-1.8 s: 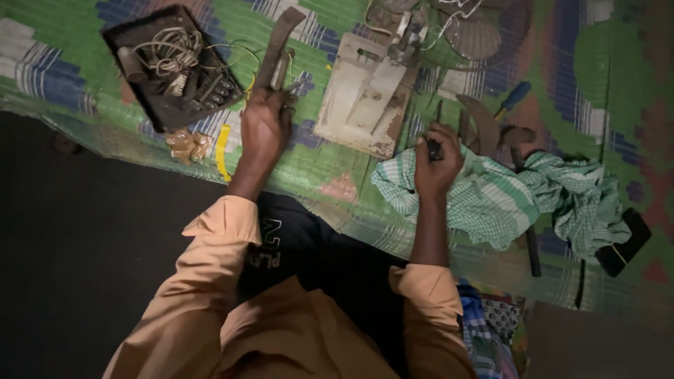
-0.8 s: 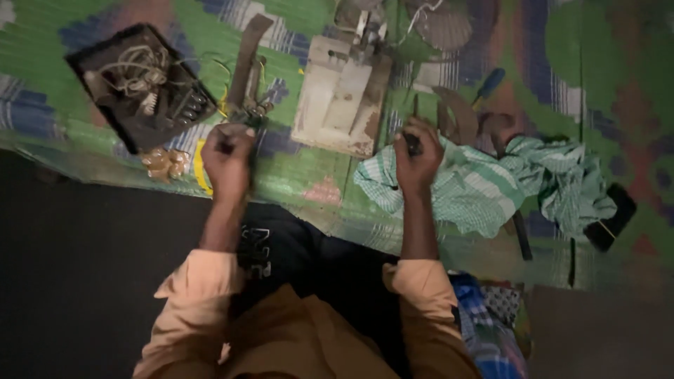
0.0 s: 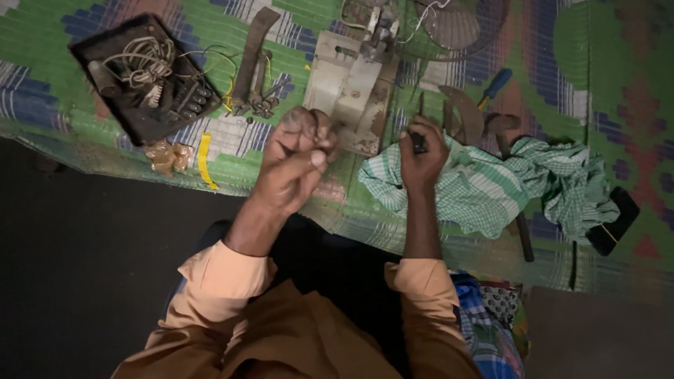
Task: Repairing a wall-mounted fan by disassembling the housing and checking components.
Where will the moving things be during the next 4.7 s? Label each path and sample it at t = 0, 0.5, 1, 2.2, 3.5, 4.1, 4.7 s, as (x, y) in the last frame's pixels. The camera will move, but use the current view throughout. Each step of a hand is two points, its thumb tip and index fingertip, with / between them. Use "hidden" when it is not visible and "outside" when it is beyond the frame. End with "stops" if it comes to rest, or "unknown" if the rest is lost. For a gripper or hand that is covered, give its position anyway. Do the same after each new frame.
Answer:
white plastic fan base with neck: (353, 84) (353, 84) (353, 84) (353, 84) (378, 84) (364, 101) (347, 98)
black-handled screwdriver: (419, 128) (421, 130) (421, 131) (420, 132) (426, 132) (435, 135) (455, 212)
left hand: (321, 161)/(309, 138) (318, 147)/(299, 133) (296, 155)/(298, 133) (279, 170)/(270, 173) (397, 68)/(381, 39) (367, 146)/(351, 126) (350, 139)/(326, 104)
right hand: (405, 134)/(413, 127) (407, 133)/(414, 125) (407, 134)/(413, 127) (406, 137)/(414, 129) (412, 133)/(420, 128) (431, 139)/(435, 135) (450, 213)/(454, 200)

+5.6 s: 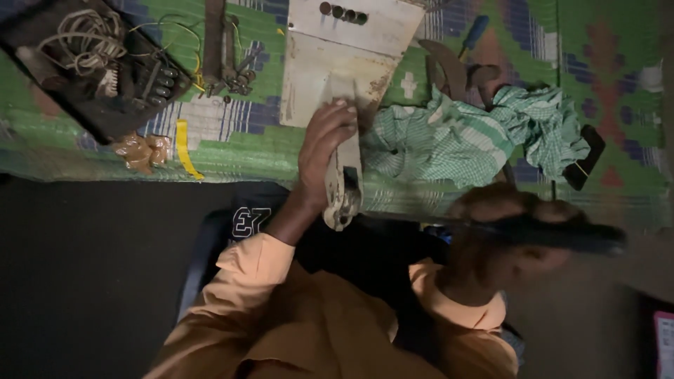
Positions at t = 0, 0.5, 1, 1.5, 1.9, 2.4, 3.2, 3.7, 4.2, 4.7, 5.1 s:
white plastic fan base with neck: (342, 84) (329, 64) (362, 113) (366, 115) (363, 115) (363, 114) (357, 123) (372, 125) (376, 155) (296, 128) (288, 142)
black-handled screwdriver: (505, 230) (430, 170) (460, 181) (474, 173) (464, 170) (452, 157) (429, 65) stops
left hand: (360, 147)/(352, 129) (347, 101)/(326, 67) (385, 100)/(373, 69) (402, 85)/(385, 31) (398, 81)/(372, 34) (392, 78)/(372, 35) (410, 105)/(389, 61) (434, 207)/(431, 185) (411, 263)/(400, 248) (408, 169)/(416, 132) (403, 108)/(389, 54)
right hand: (541, 239)/(547, 212) (454, 181)/(467, 161) (480, 203)/(495, 181) (490, 204)/(510, 183) (475, 204)/(494, 181) (464, 188)/(480, 169) (360, 151)/(404, 87) (395, 135)/(389, 113) (376, 205)/(406, 165) (339, 160)/(338, 126) (324, 164)/(340, 110)

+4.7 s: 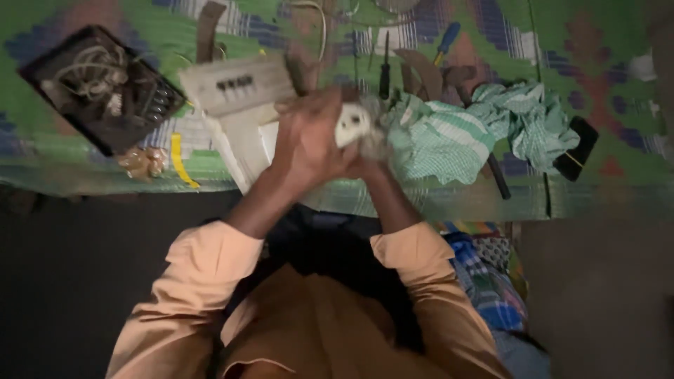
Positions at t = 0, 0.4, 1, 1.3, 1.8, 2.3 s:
white plastic fan base with neck: (269, 126) (259, 136) (265, 140) (263, 141) (265, 137) (294, 80)
left hand: (357, 141)/(356, 103) (347, 86)/(320, 34) (360, 116)/(350, 50) (357, 107)/(351, 47) (360, 105)/(359, 50) (380, 92)/(387, 43)
right hand: (316, 157)/(313, 125) (297, 158)/(309, 107) (314, 172)/(312, 118) (314, 175)/(313, 119) (313, 171)/(310, 119) (426, 122)/(421, 85)

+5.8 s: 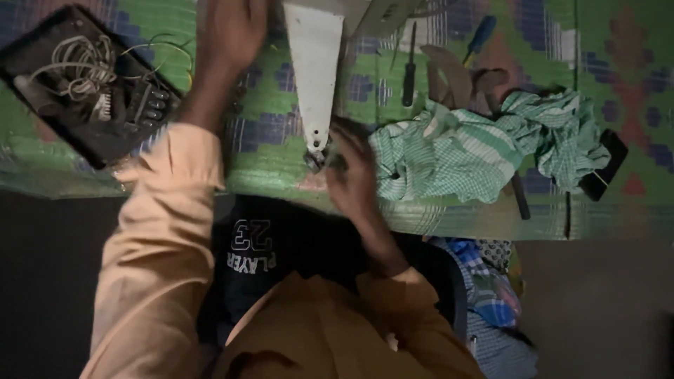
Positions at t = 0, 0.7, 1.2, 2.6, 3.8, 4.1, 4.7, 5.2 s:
thin metal rod: hidden hidden hidden hidden hidden (315, 99) (314, 121) (317, 129)
right hand: (334, 161)/(333, 127) (326, 136)/(334, 103) (332, 145)/(344, 100) (329, 137)/(343, 101) (343, 126)/(347, 107) (346, 127)/(350, 106) (347, 135)/(349, 128) (350, 138)/(351, 130)

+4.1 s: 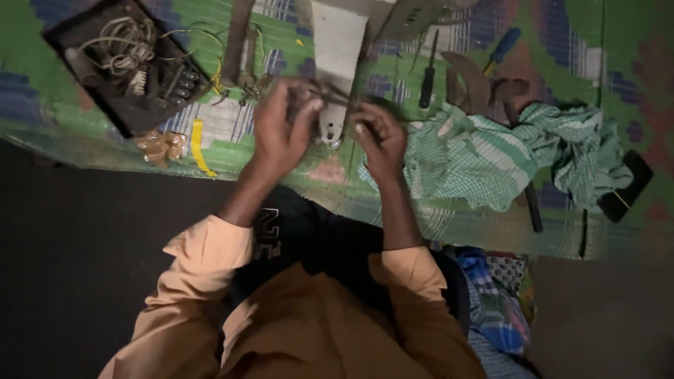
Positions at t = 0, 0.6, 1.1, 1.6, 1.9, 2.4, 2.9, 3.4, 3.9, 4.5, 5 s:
thin metal rod: (329, 95) (327, 118) (330, 126) (330, 127) (330, 127) (344, 161) (355, 136) (361, 147) (343, 133) (306, 110) (317, 113)
left hand: (315, 97)/(310, 88) (301, 113)/(288, 100) (305, 126)/(297, 117) (305, 128)/(295, 118) (307, 130)/(295, 120) (321, 170)/(320, 168) (339, 136)/(343, 124) (349, 152)/(356, 146) (319, 151)/(317, 144) (311, 114)/(314, 112) (326, 123)/(324, 115)
right hand: (359, 126)/(365, 106) (359, 135)/(361, 127) (361, 137)/(363, 129) (363, 137)/(368, 130) (363, 137)/(367, 132) (374, 147)/(374, 138) (372, 153)/(379, 139) (378, 153)/(386, 139) (379, 118)/(384, 112) (366, 130)/(363, 126) (371, 131)/(369, 124)

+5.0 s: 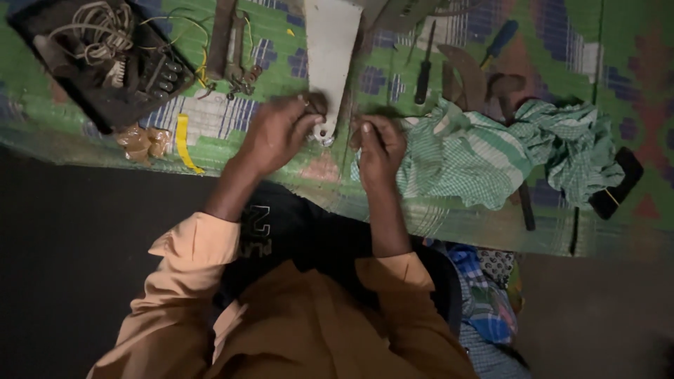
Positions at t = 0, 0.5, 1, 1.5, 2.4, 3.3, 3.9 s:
green and white checked cloth: (501, 152) (501, 152) (501, 152) (501, 152) (494, 151) (565, 114) (565, 114)
rusty hammer with dark handle: (509, 114) (509, 114) (509, 114) (509, 114) (509, 114) (515, 123) (453, 109)
left hand: (319, 118)/(317, 109) (318, 133)/(311, 124) (318, 152)/(326, 133) (320, 144)/(321, 132) (321, 137)/(321, 132) (322, 133)/(323, 125) (326, 140)/(327, 123)
right hand: (364, 126)/(362, 119) (364, 128)/(360, 122) (361, 127)/(359, 120) (488, 124)/(489, 122) (463, 162)/(474, 133) (513, 157)/(523, 154) (449, 154)/(443, 147)

